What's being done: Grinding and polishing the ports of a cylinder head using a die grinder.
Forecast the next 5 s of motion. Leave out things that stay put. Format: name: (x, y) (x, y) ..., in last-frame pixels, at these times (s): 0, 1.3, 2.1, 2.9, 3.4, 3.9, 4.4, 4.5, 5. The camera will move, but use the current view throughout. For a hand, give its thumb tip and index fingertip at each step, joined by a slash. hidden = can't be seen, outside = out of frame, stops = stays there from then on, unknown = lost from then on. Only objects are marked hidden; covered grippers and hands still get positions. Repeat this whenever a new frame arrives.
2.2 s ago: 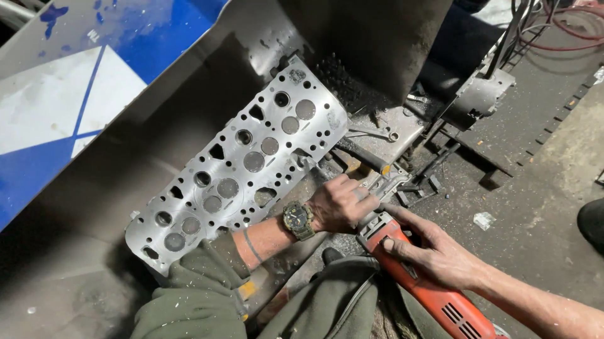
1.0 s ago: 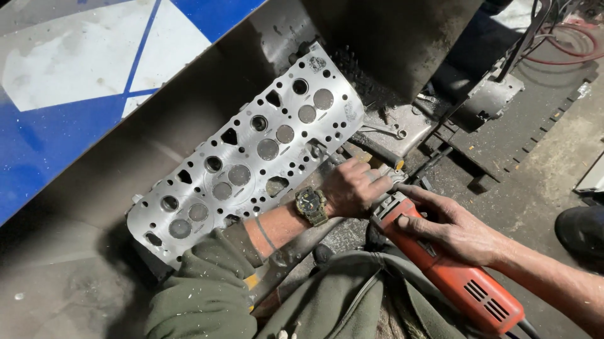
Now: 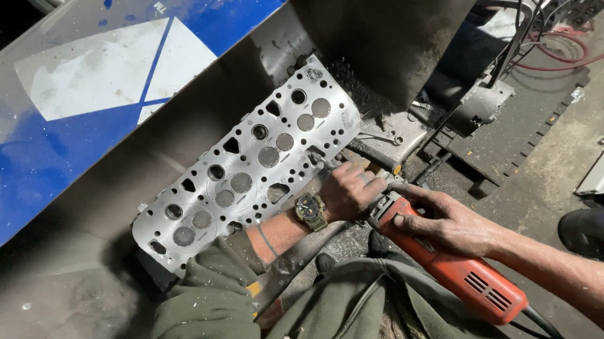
red-orange electric die grinder: (412, 230) (414, 239) (420, 239) (414, 237) (420, 234) (433, 220) (447, 200) (447, 200) (437, 219)
left hand: (377, 181)/(373, 184) (386, 183)/(376, 195) (396, 185)/(389, 189) (388, 185)/(378, 192) (392, 185)/(389, 186) (396, 173)/(388, 175) (403, 158)/(390, 165) (400, 160)/(394, 161) (408, 172)/(391, 181)
right hand: (391, 226)/(384, 194) (406, 231)/(394, 198) (415, 227)/(400, 195) (409, 226)/(394, 197) (414, 226)/(399, 195) (425, 213)/(409, 180) (439, 195)/(412, 166) (438, 195)/(412, 166) (435, 212)/(410, 181)

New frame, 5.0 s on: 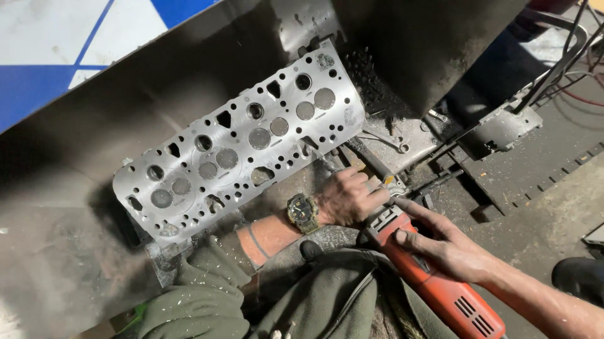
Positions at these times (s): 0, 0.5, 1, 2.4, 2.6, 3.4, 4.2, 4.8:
red-orange electric die grinder: (404, 245) (433, 213) (444, 191) (450, 182) stops
left hand: (388, 191)/(371, 196) (402, 163)/(393, 165) (414, 162)/(388, 158) (403, 146)/(400, 135) (404, 147)/(395, 142) (403, 149)/(397, 139) (405, 150)/(399, 145) (405, 151)/(401, 147)
right hand: (401, 238)/(390, 200) (431, 209)/(412, 170) (436, 187)/(411, 159) (437, 180)/(411, 157) (438, 181)/(412, 158) (438, 181)/(412, 151) (440, 185)/(417, 167) (442, 187)/(417, 160)

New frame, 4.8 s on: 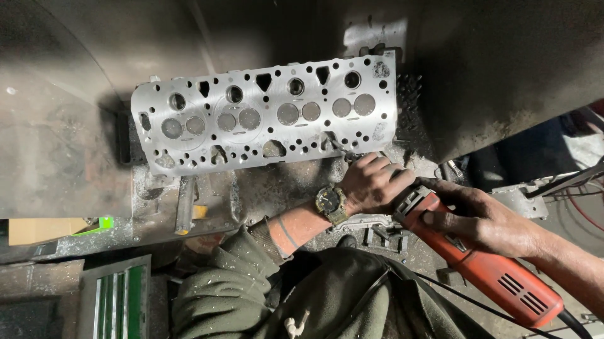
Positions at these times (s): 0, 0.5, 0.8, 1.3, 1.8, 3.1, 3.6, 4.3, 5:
red-orange electric die grinder: (438, 223) (431, 231) (428, 233) (424, 237) (404, 256) (395, 193) (398, 190) (399, 195) (398, 197)
left hand: (411, 176)/(408, 172) (409, 180)/(402, 179) (406, 179)/(401, 181) (407, 188)/(404, 183) (383, 200)/(373, 204) (372, 201)/(357, 149) (376, 195)/(357, 151) (377, 202)/(358, 155) (378, 198)/(365, 151)
right hand: (434, 220)/(419, 189) (426, 225)/(419, 192) (425, 229)/(417, 194) (425, 233)/(416, 197) (403, 255)/(394, 213) (385, 188)/(368, 171) (392, 185)/(380, 182) (385, 192)/(382, 177) (387, 192)/(376, 186)

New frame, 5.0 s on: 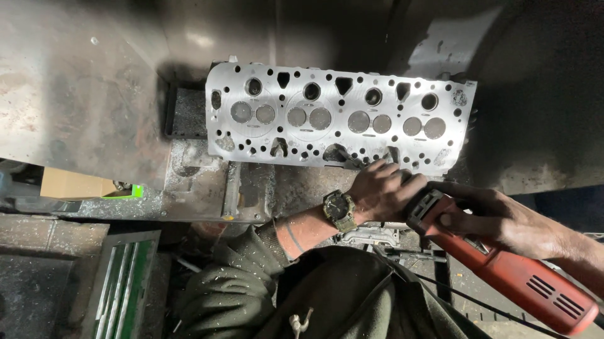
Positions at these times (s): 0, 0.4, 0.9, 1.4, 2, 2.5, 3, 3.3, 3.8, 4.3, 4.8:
red-orange electric die grinder: (455, 226) (455, 224) (454, 228) (450, 231) (446, 235) (443, 238) (438, 243) (434, 246) (421, 255) (407, 226) (352, 208)
left hand: (427, 222)/(424, 174) (429, 217)/(421, 171) (427, 214)/(424, 173) (422, 199)/(423, 176) (422, 198)/(422, 179) (423, 224)/(419, 183) (418, 194)/(417, 187) (418, 198)/(410, 196) (408, 201)/(408, 199) (382, 200)/(392, 186) (351, 223)/(326, 184)
right hand: (453, 220)/(433, 211) (451, 218)/(432, 201) (450, 220)/(431, 202) (449, 223)/(432, 206) (448, 229)/(434, 209) (445, 232)/(428, 214) (440, 236)/(430, 205) (440, 237)/(420, 212) (427, 249)/(416, 213) (410, 244)/(417, 198) (353, 221)/(362, 180)

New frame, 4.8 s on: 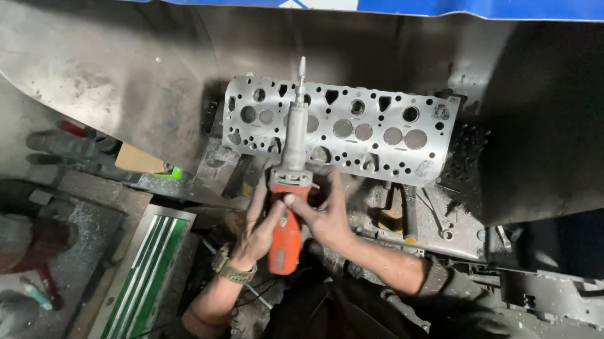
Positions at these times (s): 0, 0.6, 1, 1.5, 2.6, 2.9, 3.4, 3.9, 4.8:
red-orange electric die grinder: (291, 188) (289, 268) (315, 273) (331, 267) (311, 260) (307, 258) (300, 256) (298, 254) (290, 252)
left hand: (284, 199)/(272, 166) (256, 263)/(291, 273) (294, 261)/(320, 266) (314, 257)/(341, 258) (291, 248)/(313, 253) (286, 247)/(309, 253) (279, 243)/(304, 255) (279, 241)/(304, 245) (269, 240)/(293, 251)
right hand: (287, 198)/(306, 168) (306, 229)/(287, 220) (318, 229)/(304, 217) (333, 226)/(312, 215) (312, 214)/(299, 208) (314, 215)/(295, 205) (310, 210)/(292, 202) stops

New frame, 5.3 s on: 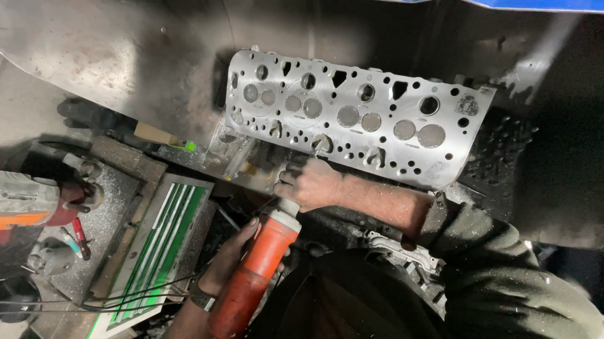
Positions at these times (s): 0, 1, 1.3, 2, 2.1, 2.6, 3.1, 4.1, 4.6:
red-orange electric die grinder: (275, 237) (271, 236) (271, 235) (265, 231) (267, 229) (282, 240) (288, 245) (240, 212) (224, 188)
left hand: (254, 224)/(284, 235) (250, 222)/(277, 232) (249, 219)/(268, 235) (243, 214)/(270, 227) (246, 214)/(265, 227) (260, 224)/(287, 242) (265, 232)/(283, 242) (227, 189)/(224, 211) (212, 169)/(226, 180)
right hand: (297, 195)/(280, 186) (296, 193)/(276, 185) (295, 193)/(278, 184) (286, 190)/(275, 180) (281, 188)/(274, 180) (303, 199)/(287, 187) (310, 201)/(292, 192) (260, 184)/(268, 170) (255, 163)/(265, 155)

